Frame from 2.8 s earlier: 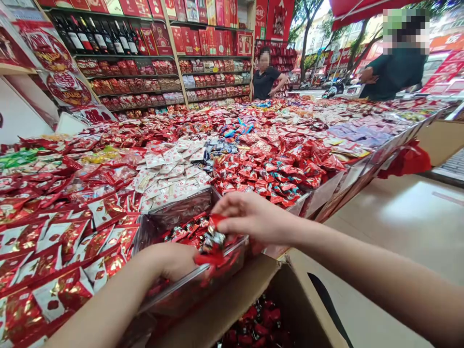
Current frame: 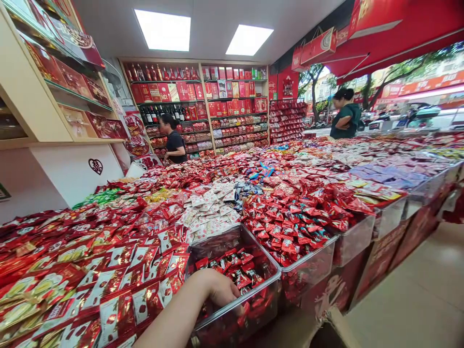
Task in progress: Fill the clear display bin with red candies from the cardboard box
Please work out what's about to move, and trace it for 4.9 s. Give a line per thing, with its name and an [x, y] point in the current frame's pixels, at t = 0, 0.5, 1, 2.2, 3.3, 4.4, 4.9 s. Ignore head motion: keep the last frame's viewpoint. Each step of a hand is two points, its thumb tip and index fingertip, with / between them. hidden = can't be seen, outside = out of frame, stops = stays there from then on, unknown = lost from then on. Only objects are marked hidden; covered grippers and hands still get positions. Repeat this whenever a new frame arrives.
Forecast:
left hand: [243, 330]/[242, 324] [244, 331]/[240, 325] [247, 319]/[241, 317] [250, 307]/[247, 314] [250, 315]/[246, 318] [246, 322]/[242, 324] [247, 322]/[244, 320]

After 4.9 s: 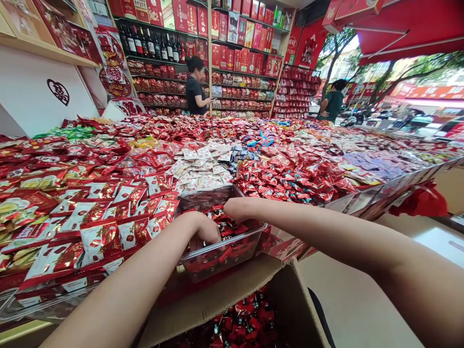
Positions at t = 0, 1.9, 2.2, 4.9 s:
red and black wrapped candy: hidden [268, 278] [270, 247] hidden
left hand: [226, 259]/[222, 258] [220, 248]/[213, 247] [225, 250]/[215, 251] [229, 252]/[223, 255]
right hand: [238, 221]/[234, 219] [282, 261]/[270, 262] [287, 241]/[281, 237] [259, 257]/[255, 263]

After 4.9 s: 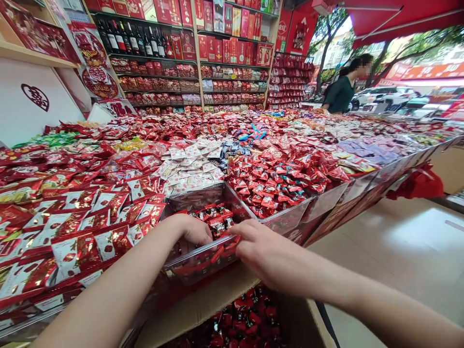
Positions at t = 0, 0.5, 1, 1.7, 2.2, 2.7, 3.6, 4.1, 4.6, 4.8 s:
red and black wrapped candy: hidden hidden hidden [269, 284] outside [265, 242] hidden hidden hidden hidden
left hand: [219, 253]/[214, 257] [218, 251]/[212, 258] [218, 251]/[209, 253] [224, 249]/[210, 248] [222, 251]/[210, 249] [220, 255]/[209, 253] [207, 251]/[206, 261] [215, 249]/[207, 257] [217, 251]/[207, 256] [219, 255]/[208, 257]
right hand: [245, 260]/[242, 266] outside/[276, 346] unknown

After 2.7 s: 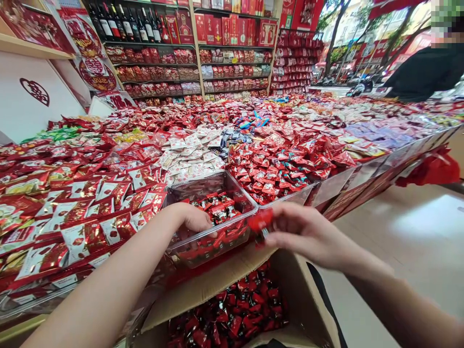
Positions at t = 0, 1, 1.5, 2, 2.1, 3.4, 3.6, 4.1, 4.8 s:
red and black wrapped candy: hidden hidden hidden hidden hidden [267, 286] [265, 292] [274, 340] hidden
left hand: [220, 241]/[209, 239] [207, 237]/[206, 246] [215, 235]/[207, 243] [216, 237]/[207, 241] [219, 240]/[208, 242] [221, 240]/[211, 238] [221, 240]/[211, 238] [221, 239]/[208, 239] [216, 240]/[209, 247]
right hand: [267, 242]/[261, 228] [208, 210]/[203, 209] [203, 215]/[203, 217] [240, 268]/[235, 278] [268, 332]/[268, 336] [273, 275]/[283, 279] [268, 279]/[277, 283] [280, 343]/[270, 340] [209, 207]/[205, 206]

